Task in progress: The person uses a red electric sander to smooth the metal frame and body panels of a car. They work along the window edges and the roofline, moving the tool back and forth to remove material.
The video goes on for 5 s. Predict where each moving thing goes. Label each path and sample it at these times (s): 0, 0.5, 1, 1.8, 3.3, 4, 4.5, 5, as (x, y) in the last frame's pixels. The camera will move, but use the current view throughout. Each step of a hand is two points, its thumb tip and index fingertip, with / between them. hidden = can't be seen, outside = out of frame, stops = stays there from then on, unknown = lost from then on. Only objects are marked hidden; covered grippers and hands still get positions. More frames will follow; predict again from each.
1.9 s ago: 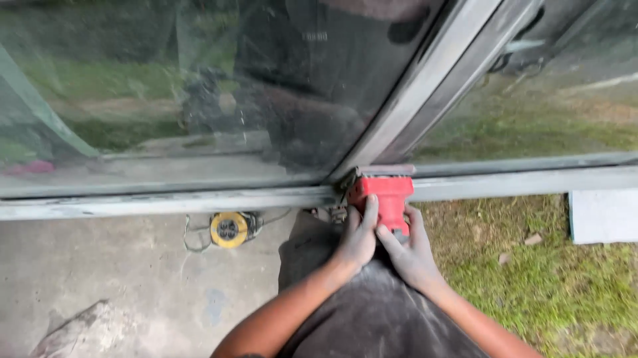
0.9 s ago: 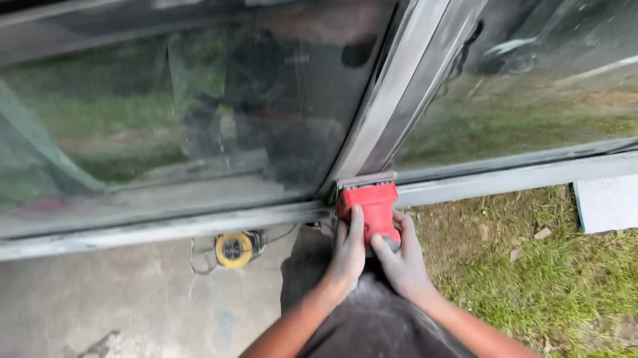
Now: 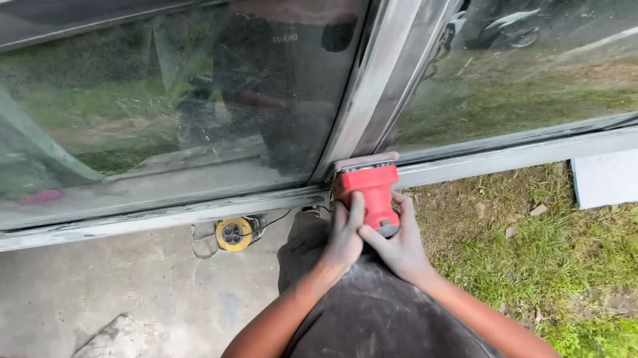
red electric sander: (368, 192) (390, 212) (359, 194) (331, 198) (324, 200) (315, 203) (313, 201) (324, 200)
left hand: (366, 185)/(361, 191) (390, 228)/(378, 213) (364, 211)/(348, 202) (334, 210)/(324, 206) (322, 215)/(320, 209) (315, 214)/(317, 208) (316, 213)/(315, 208) (322, 215)/(318, 208)
right hand: (363, 224)/(388, 189) (374, 268)/(410, 220) (376, 217)/(374, 206) (346, 218)/(363, 197) (345, 224)/(357, 200) (329, 229)/(343, 205) (320, 229)/(336, 204) (339, 226)/(351, 204)

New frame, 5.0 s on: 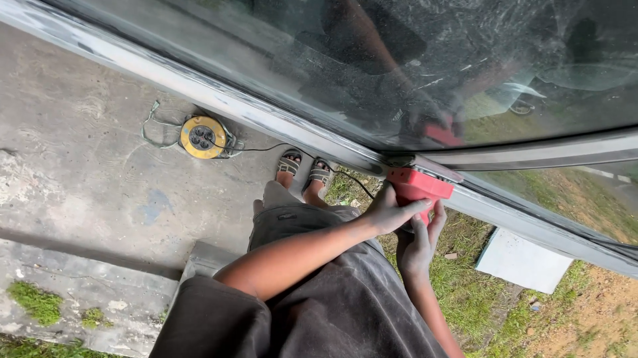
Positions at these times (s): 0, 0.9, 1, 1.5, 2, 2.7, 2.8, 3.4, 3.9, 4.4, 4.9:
red electric sander: (421, 187) (425, 188) (430, 190) (412, 183) (415, 186) (411, 189) (409, 187) stops
left hand: (433, 204)/(411, 191) (441, 204)/(418, 193) (444, 208)/(416, 195) (431, 197)/(406, 186) (435, 200)/(409, 191) (426, 206)/(388, 189) stops
right hand: (417, 217)/(435, 202) (426, 220)/(442, 204) (429, 223)/(446, 207) (412, 214)/(432, 197) (416, 217)/(436, 201) (415, 216)/(427, 205) (414, 215)/(426, 204) (410, 224)/(411, 208) (413, 215)/(416, 202) stops

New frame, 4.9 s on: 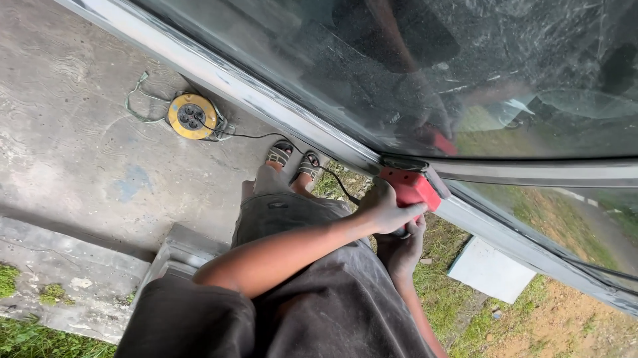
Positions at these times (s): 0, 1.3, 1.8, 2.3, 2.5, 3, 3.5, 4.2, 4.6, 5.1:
red electric sander: (410, 187) (429, 191) (433, 193) (434, 192) (440, 194) (433, 193) (439, 197) (441, 194) (429, 193) (442, 213)
left hand: (430, 207)/(387, 191) (457, 208)/(406, 195) (464, 210)/(409, 195) (461, 210)/(405, 195) (470, 211)/(412, 195) (454, 214)/(423, 213) (465, 217)/(414, 204) (460, 210)/(435, 218) (448, 205)/(427, 212) (458, 198)/(411, 181)
right hand: (411, 217)/(418, 207) (437, 217)/(438, 206) (443, 224)/(446, 209) (455, 222)/(459, 207) (446, 225)/(450, 211) (433, 222)/(437, 210) (441, 225)/(446, 212) (444, 229)/(451, 212) (404, 235)/(441, 216) (409, 249)/(465, 231)

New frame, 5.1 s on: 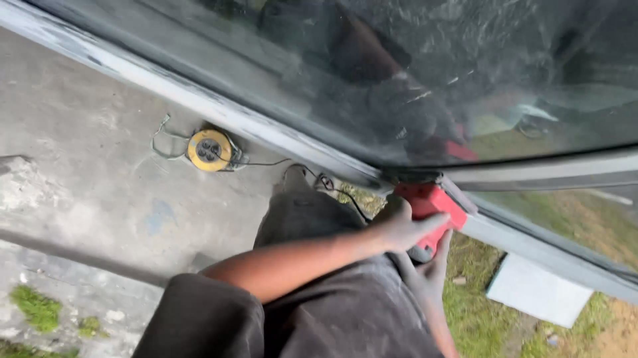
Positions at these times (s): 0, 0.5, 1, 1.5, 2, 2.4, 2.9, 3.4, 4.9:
red electric sander: (431, 209) (412, 192) (423, 205) (418, 193) (401, 180) (408, 190) (407, 193) (409, 191) (433, 199)
left hand: (440, 191)/(396, 178) (441, 203)/(395, 192) (437, 217)/(421, 226) (444, 208)/(407, 200) (427, 195)/(401, 180) (437, 201)/(388, 191) (437, 202)/(390, 192) (437, 201)/(392, 195) (456, 204)/(434, 221)
right hand: (401, 249)/(460, 226) (382, 235)/(423, 211) (392, 246)/(443, 228) (381, 234)/(431, 213) (377, 227)/(418, 205) (381, 231)/(424, 210) (390, 225)/(434, 207) (384, 227)/(431, 206) (407, 237)/(451, 215)

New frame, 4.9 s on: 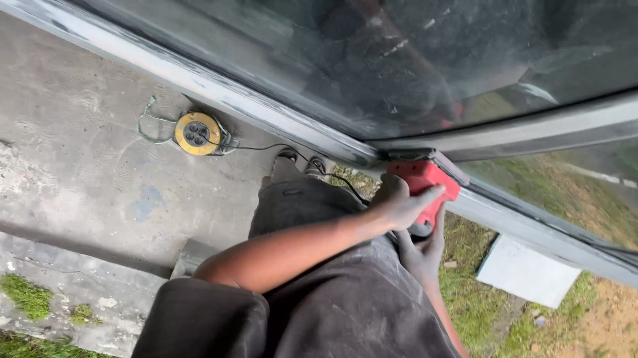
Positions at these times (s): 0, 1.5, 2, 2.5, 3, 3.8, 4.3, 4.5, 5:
red electric sander: (423, 185) (435, 188) (442, 184) (439, 184) (437, 184) (447, 196) (438, 186) stops
left hand: (444, 188)/(423, 207) (468, 194)/(421, 192) (478, 189)/(429, 191) (474, 187)/(425, 191) (472, 189)/(423, 193) (480, 218)/(419, 195) (466, 199)/(421, 191) (462, 197)/(414, 190) (463, 197)/(415, 193)
right hand: (397, 226)/(443, 203) (406, 231)/(460, 207) (412, 222)/(472, 199) (407, 224)/(465, 200) (407, 222)/(468, 197) (414, 236)/(469, 213) (412, 222)/(466, 196) (407, 222)/(460, 196) (406, 220)/(458, 196)

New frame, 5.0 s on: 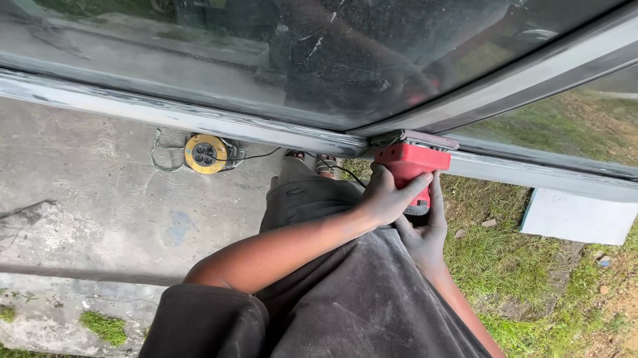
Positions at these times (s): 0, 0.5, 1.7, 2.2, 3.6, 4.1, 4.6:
red electric sander: (412, 166) (408, 165) (413, 163) (453, 165) (435, 176) (436, 177) (441, 174)
left hand: (440, 175)/(397, 178) (430, 173)/(393, 175) (438, 170)/(399, 170) (453, 180)/(451, 185) (313, 186)/(319, 173) stops
right hand: (391, 208)/(440, 171) (387, 209)/(436, 171) (394, 210)/(444, 181) (419, 196)/(479, 195) (413, 181)/(448, 208) (413, 183)/(446, 210) (419, 181)/(455, 204)

